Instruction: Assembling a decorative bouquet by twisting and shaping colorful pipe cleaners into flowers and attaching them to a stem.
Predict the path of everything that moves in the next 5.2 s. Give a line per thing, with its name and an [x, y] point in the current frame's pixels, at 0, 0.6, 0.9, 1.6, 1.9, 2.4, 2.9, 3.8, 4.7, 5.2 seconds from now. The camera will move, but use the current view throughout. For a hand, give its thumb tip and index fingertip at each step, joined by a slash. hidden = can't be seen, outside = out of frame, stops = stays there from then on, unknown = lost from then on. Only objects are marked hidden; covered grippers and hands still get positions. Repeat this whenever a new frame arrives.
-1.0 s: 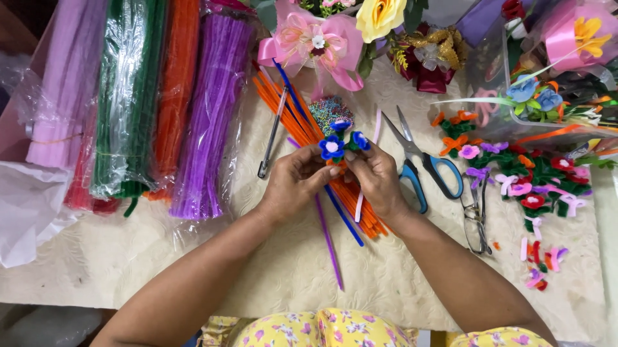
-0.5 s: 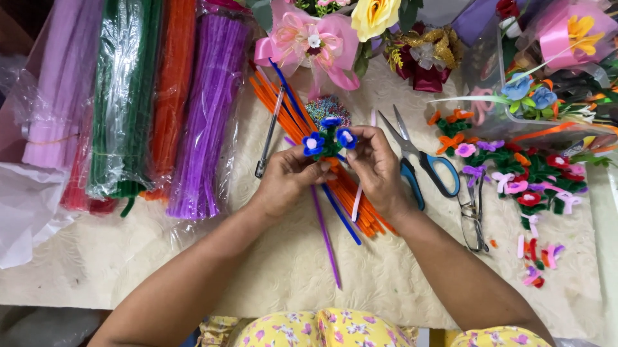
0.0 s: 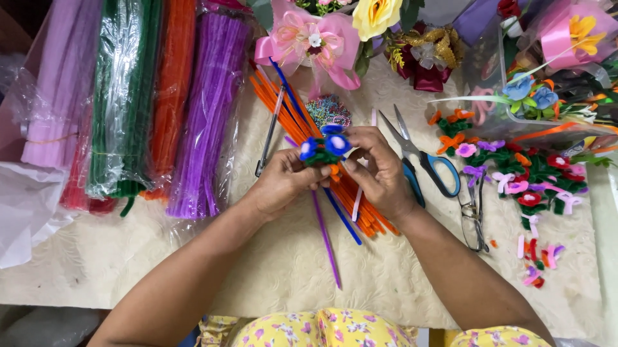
blue pipe cleaner flower bouquet: [325, 149] [333, 160] [343, 161] [338, 161] [337, 159] [331, 163] [334, 158] [336, 165] [333, 150] [333, 150]
left hand: [330, 172]/[330, 166] [336, 181]/[336, 179] [333, 177]/[335, 180] [334, 175]/[337, 177] [335, 174]/[337, 178] [330, 180]/[330, 177] [327, 173]/[320, 172] [333, 178]/[323, 177] [329, 166]/[330, 158] [329, 166]/[332, 157]
right hand: [348, 160]/[345, 141] [346, 163]/[357, 120] [340, 166]/[341, 144] [349, 162]/[349, 136] [337, 176]/[334, 148] [332, 178]/[330, 164] [331, 175]/[334, 145] [323, 174]/[328, 148] [339, 160]/[342, 150] [340, 158]/[340, 148]

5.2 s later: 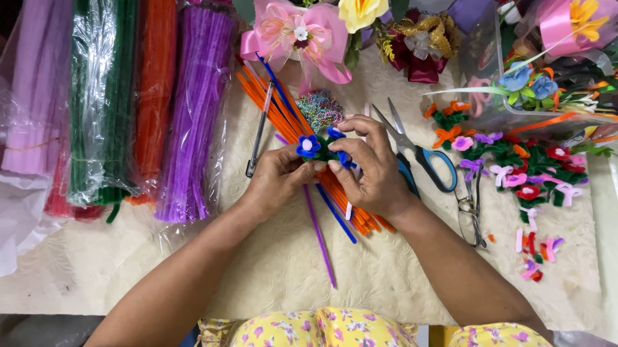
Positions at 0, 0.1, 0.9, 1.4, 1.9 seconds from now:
left hand: [321, 164]/[324, 155] [318, 157]/[322, 150] [314, 160]/[316, 162] [319, 171]/[310, 171] [324, 173]/[318, 177]
right hand: [331, 157]/[331, 147] [328, 163]/[329, 141] [326, 170]/[326, 141] [317, 176]/[324, 160] [321, 171]/[328, 166]

